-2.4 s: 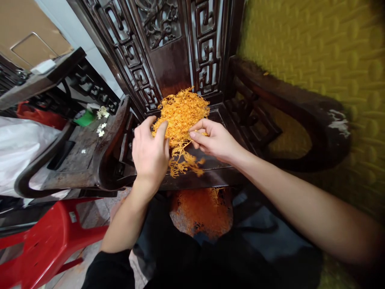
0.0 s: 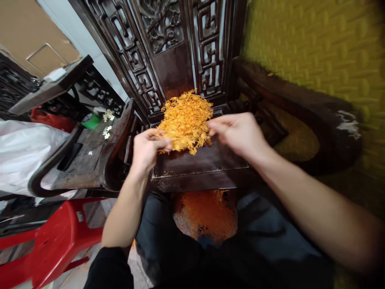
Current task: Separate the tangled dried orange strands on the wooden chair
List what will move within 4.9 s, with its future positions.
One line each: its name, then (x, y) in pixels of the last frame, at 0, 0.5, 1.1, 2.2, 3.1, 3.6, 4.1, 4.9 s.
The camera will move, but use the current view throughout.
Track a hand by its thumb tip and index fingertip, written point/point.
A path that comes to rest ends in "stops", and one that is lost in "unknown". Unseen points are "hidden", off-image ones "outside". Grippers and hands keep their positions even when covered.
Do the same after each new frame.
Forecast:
small orange sprig: (179, 143) (194, 160) (175, 164) (175, 150) (182, 148) (172, 168) (208, 139) (182, 156)
handful of orange florets: (208, 147) (210, 147) (250, 99) (204, 153) (202, 151) (208, 149) (216, 146) (218, 135)
left hand: (175, 142)/(166, 137) (194, 156)/(188, 146) (185, 152)/(179, 138) (177, 137)/(170, 134) (162, 145)/(174, 126) (168, 126)/(170, 113) (194, 148)/(191, 134) (187, 144)/(194, 140)
right hand: (209, 125)/(210, 131) (191, 148)/(194, 150) (238, 93)/(235, 106) (192, 156)/(187, 155) (184, 157)/(184, 149) (183, 143)/(196, 153) (195, 132)/(201, 138) (204, 141)/(213, 148)

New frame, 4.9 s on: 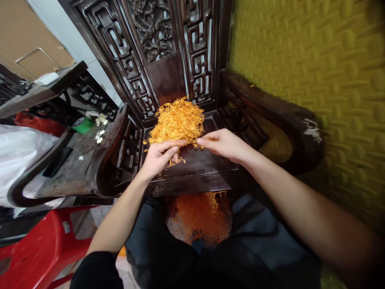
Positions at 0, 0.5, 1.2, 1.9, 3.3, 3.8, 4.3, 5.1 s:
small orange sprig: (174, 159) (167, 176) (158, 179) (147, 186) (159, 182) (171, 192) (166, 191) (158, 189)
handful of orange florets: (207, 139) (209, 134) (220, 126) (232, 118) (230, 138) (219, 153) (195, 159) (228, 139)
left hand: (179, 147)/(185, 143) (177, 152)/(184, 148) (169, 156)/(169, 138) (159, 156)/(153, 134) (172, 149)/(177, 144) (194, 154)/(197, 154) (182, 153)/(180, 158) (183, 161)/(181, 158)
right hand: (195, 144)/(203, 151) (211, 107)/(209, 122) (192, 132)/(194, 146) (221, 105)/(225, 114) (217, 112)/(225, 128) (203, 127)/(210, 143) (182, 136)/(192, 149) (214, 125)/(206, 118)

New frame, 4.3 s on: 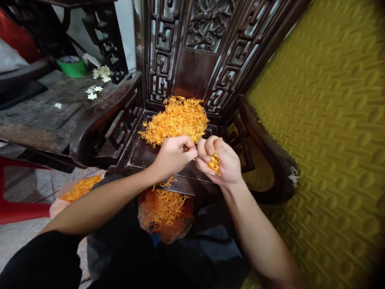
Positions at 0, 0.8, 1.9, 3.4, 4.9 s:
tangled pile of orange strands: (177, 121) (177, 121) (177, 121) (179, 119) (190, 121)
small orange sprig: (165, 182) (156, 178) hidden hidden hidden
small orange sprig: hidden hidden (188, 162) (163, 112) (193, 151)
handful of orange florets: (214, 164) (245, 157) (212, 166) (230, 146) (204, 156)
left hand: (195, 151)/(192, 156) (190, 159)/(188, 156) (193, 152)/(175, 151) (169, 127)/(159, 120) (189, 158)/(185, 155)
right hand: (215, 136)/(211, 152) (237, 139)/(235, 130) (208, 146)/(206, 151) (231, 129)/(230, 137) (193, 155)/(195, 158)

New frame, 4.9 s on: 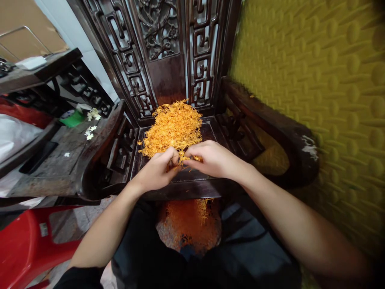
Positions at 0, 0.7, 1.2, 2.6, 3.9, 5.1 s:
small orange sprig: (182, 158) (173, 165) (188, 172) (182, 173) (180, 177) (167, 169)
handful of orange florets: (196, 159) (217, 146) (203, 160) (227, 153) (204, 159) (190, 161)
left hand: (179, 166)/(173, 166) (171, 164)/(165, 161) (183, 173)/(181, 165) (167, 175)/(158, 184) (171, 178)/(153, 188) (154, 158)/(137, 172)
right hand: (184, 162)/(188, 164) (208, 146)/(213, 137) (185, 156)/(183, 154) (211, 141)/(206, 141) (188, 156)/(192, 159) (184, 162)/(186, 163)

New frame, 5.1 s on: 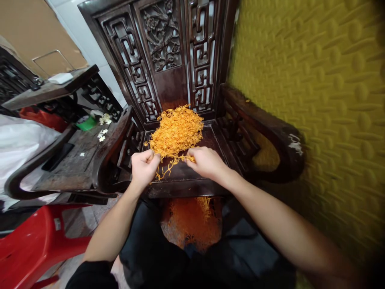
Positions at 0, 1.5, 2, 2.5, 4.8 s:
handful of orange florets: (191, 159) (194, 150) (188, 156) (182, 161) hidden
right hand: (186, 159)/(188, 160) (184, 149)/(188, 157) unknown

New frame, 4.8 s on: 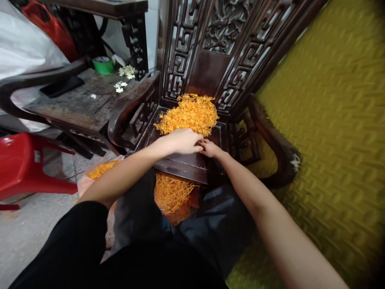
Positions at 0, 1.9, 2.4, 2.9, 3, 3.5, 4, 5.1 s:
tangled pile of orange strands: (189, 115) (187, 122) (184, 123) (181, 124) stops
long branching orange strand: hidden hidden hidden (237, 78) (214, 89) (184, 92) (174, 81) (202, 115)
left hand: (200, 149)/(200, 143) (163, 125)/(161, 126) (157, 122)/(157, 125) (168, 100)/(167, 92) (188, 102)/(185, 85) (184, 79)/(187, 88) (169, 67)/(180, 76) (193, 111)/(193, 109)

